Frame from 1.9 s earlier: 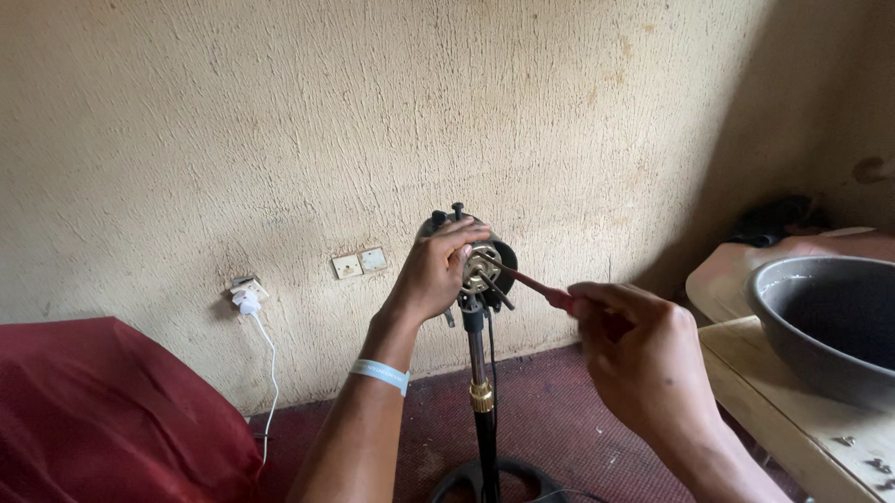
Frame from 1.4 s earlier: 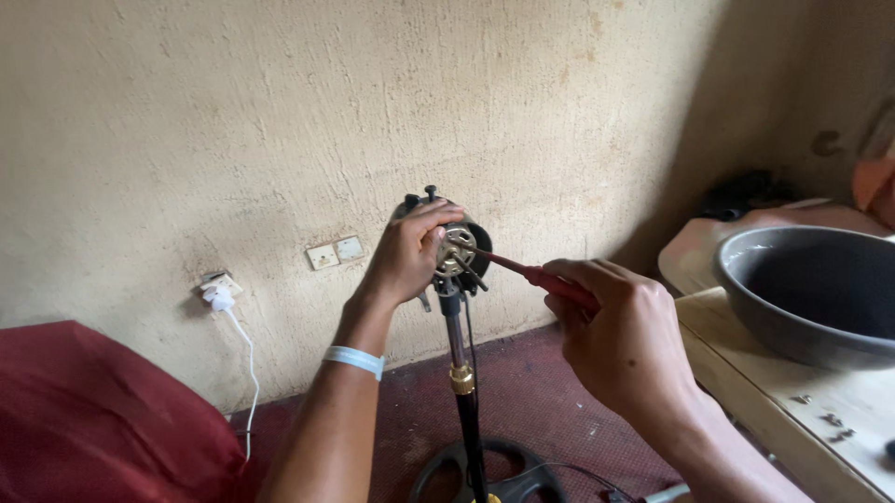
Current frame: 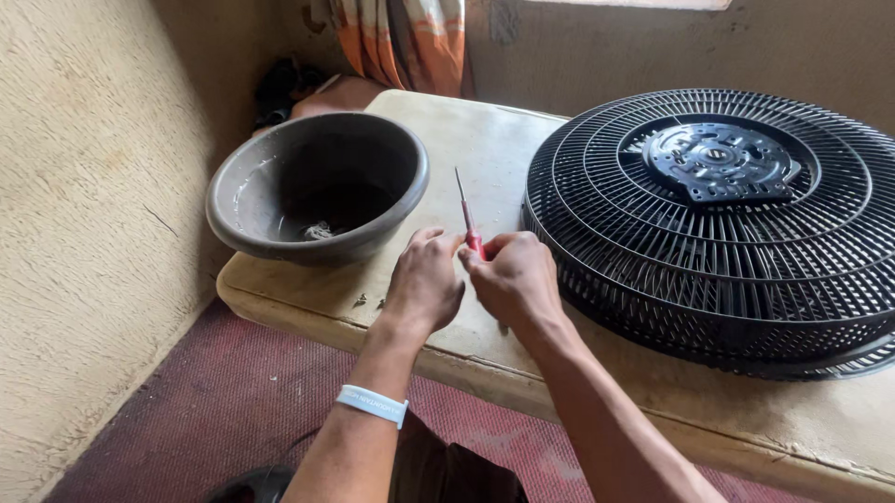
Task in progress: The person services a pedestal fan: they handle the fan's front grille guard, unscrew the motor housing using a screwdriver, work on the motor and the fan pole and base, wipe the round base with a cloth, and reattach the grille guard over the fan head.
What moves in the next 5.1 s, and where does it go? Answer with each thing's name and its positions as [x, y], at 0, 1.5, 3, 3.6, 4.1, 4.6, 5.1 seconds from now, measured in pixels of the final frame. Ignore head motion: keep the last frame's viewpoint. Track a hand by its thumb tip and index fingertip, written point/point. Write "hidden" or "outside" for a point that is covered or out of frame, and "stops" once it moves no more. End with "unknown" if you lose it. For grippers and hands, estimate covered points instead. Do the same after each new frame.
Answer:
red-handled screwdriver: [470, 231] [452, 310] stops
dark grey cleaning cloth: [319, 232] [319, 232] [331, 164] [353, 199] [352, 199] [359, 197] [329, 158]
left hand: [454, 257]/[464, 235] [443, 212]/[456, 192] [330, 162]/[334, 141] [334, 180]/[324, 178] [333, 190]/[328, 192] [338, 184]/[331, 185] [324, 169]/[318, 176]
right hand: [464, 249]/[477, 271] [468, 150]/[468, 156] [323, 115]/[321, 127] [300, 147]/[317, 151] [305, 161]/[324, 167] [316, 150]/[331, 160] [308, 136]/[313, 138]

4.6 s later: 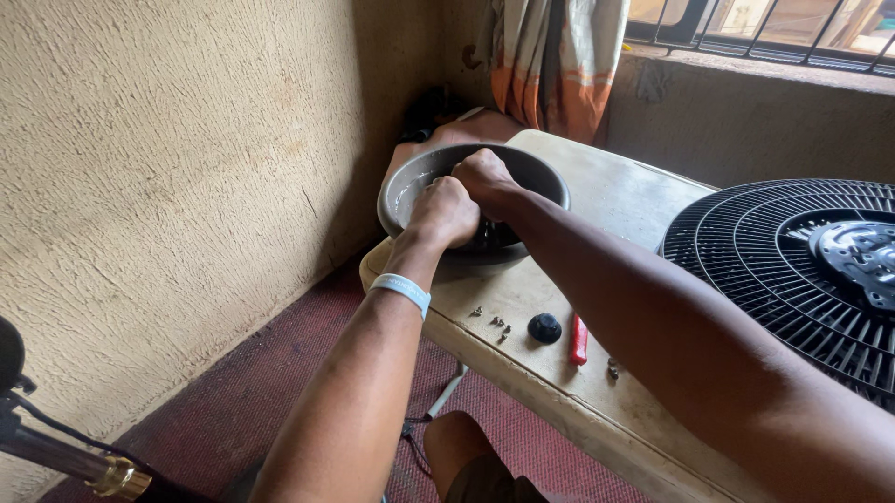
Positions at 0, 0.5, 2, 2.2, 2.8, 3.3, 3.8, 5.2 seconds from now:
dark grey cleaning cloth: [482, 218] [469, 180] outside outside outside outside outside outside
black pedestal fan with exposed motor: [28, 442] [28, 442] [28, 442] [34, 420] [77, 395] [88, 392] [87, 394] [81, 389]
left hand: [464, 203]/[456, 202] [459, 187]/[450, 192] outside [7, 316]/outside [44, 329]/outside [46, 338]/outside [62, 328]/outside [59, 335]/outside
right hand: [454, 170]/[463, 181] [452, 157]/[455, 159] outside outside outside outside [0, 218]/[39, 240] [39, 113]/outside

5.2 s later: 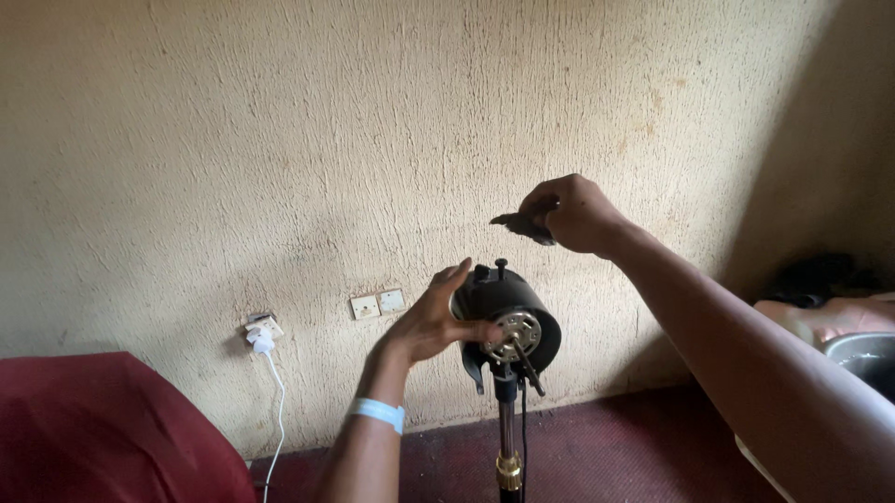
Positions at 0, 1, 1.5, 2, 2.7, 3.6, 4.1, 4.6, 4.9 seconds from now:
dark grey cleaning cloth: [527, 224] [518, 269] [519, 266] [496, 262] [524, 281] [533, 312] [511, 280] [550, 361] [527, 293]
black pedestal fan with exposed motor: [505, 388] [504, 391] [507, 391] [512, 390] [503, 393] [493, 400] stops
left hand: [501, 347]/[465, 259] [523, 301]/[450, 257] [533, 300]/[448, 253] [542, 300]/[484, 251] [520, 301]/[470, 265] [503, 301]/[456, 262] [502, 306]/[467, 265] [505, 306]/[469, 265] [501, 298]/[462, 259]
right hand: [545, 218]/[522, 213] [516, 275]/[498, 268] [524, 264]/[497, 262] [499, 248]/[479, 254] [548, 292]/[530, 255] [540, 315]/[523, 304] [530, 279]/[517, 271] [554, 338]/[531, 344] [538, 292]/[525, 286]

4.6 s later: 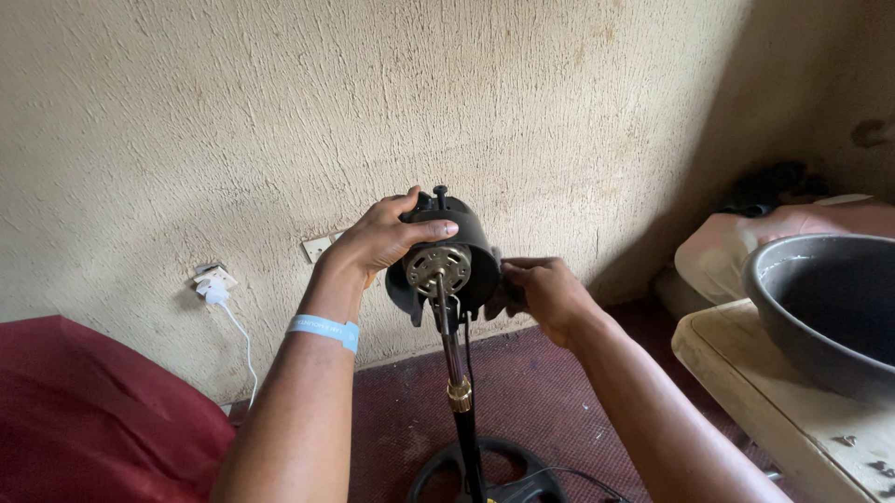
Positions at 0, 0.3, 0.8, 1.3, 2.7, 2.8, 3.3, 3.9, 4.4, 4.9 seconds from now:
dark grey cleaning cloth: [503, 286] [480, 221] [479, 216] [451, 195] [412, 234] [416, 220] [419, 232] [431, 272] [425, 280] [489, 212]
black pedestal fan with exposed motor: [447, 333] [446, 331] [454, 328] [462, 321] [472, 322] [473, 321] [479, 323] [483, 319] [483, 320] [475, 322]
left hand: [453, 235]/[419, 197] [449, 228]/[411, 191] [463, 223]/[425, 188] [435, 293]/[407, 205] [466, 299]/[430, 212] [470, 312]/[424, 219] [466, 314]/[451, 237] [474, 310]/[465, 257] [472, 315]/[434, 238] [466, 311]/[418, 222]
right hand: [506, 264]/[485, 272] [490, 220]/[478, 215] [499, 233]/[493, 206] [470, 200]/[453, 174] [414, 226]/[401, 224] [421, 221]/[412, 221] [421, 230]/[406, 228] [420, 254]/[424, 254] [418, 271]/[420, 273] [500, 219]/[485, 199]

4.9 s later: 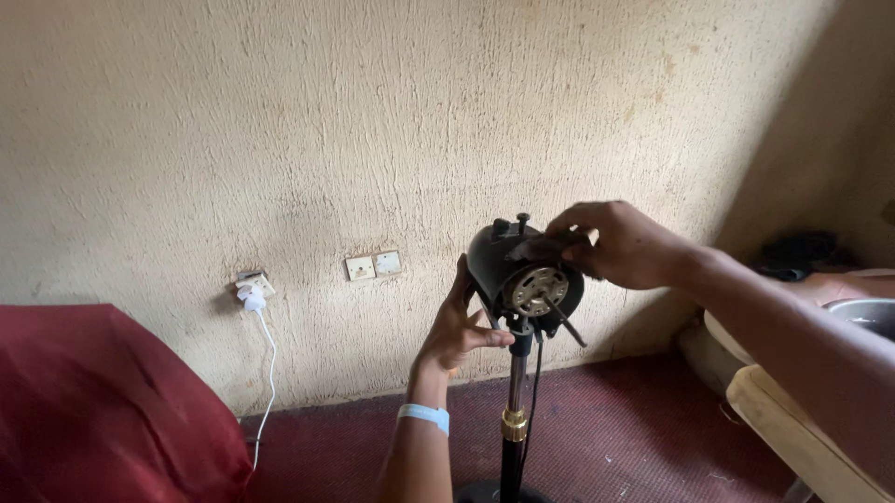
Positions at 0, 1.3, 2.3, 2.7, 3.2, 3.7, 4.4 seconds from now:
dark grey cleaning cloth: [548, 247] [502, 250] [517, 244] [546, 287] [515, 253] [548, 282] [553, 328]
black pedestal fan with exposed motor: [519, 355] [502, 353] [496, 352] [496, 355] [491, 357] [493, 364] [499, 367]
left hand: [514, 342]/[467, 250] [508, 286]/[462, 197] [499, 271]/[453, 208] [501, 262]/[444, 208] [496, 261]/[443, 207] [499, 261]/[445, 204] [507, 257]/[455, 202]
right hand: [561, 255]/[544, 235] [528, 249]/[511, 235] [529, 249]/[522, 236] [551, 287]/[541, 279] [526, 251]/[517, 246] [549, 282]/[539, 269] [567, 310]/[547, 307]

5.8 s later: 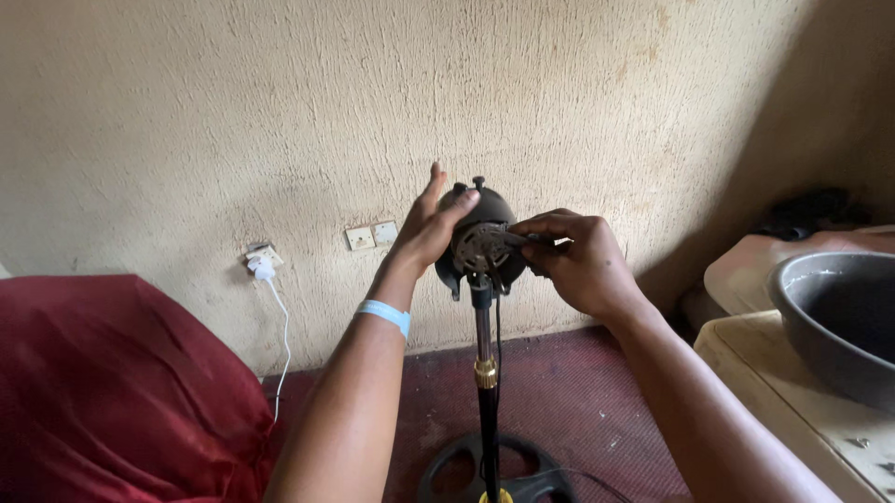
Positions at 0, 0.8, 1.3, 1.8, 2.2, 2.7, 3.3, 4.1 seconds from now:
dark grey cleaning cloth: [506, 242] [495, 324] [478, 332] [479, 358] [503, 326] [500, 322] [497, 367] [506, 371]
black pedestal fan with exposed motor: [482, 319] [485, 336] [488, 326] [489, 330] [490, 328] [488, 332] [491, 330] [501, 313]
left hand: [477, 196]/[431, 166] [446, 347]/[447, 317] [501, 359]/[500, 349] [488, 377]/[495, 378] [483, 376]/[495, 353] [481, 366]/[473, 333] [481, 392]/[463, 343] [486, 391]/[473, 337]
right hand: [524, 248]/[511, 228] [501, 337]/[501, 318] [487, 343]/[485, 325] [487, 366]/[480, 353] [510, 335]/[505, 310] [511, 327]/[494, 302] [497, 382]/[497, 358] [502, 377]/[505, 361]

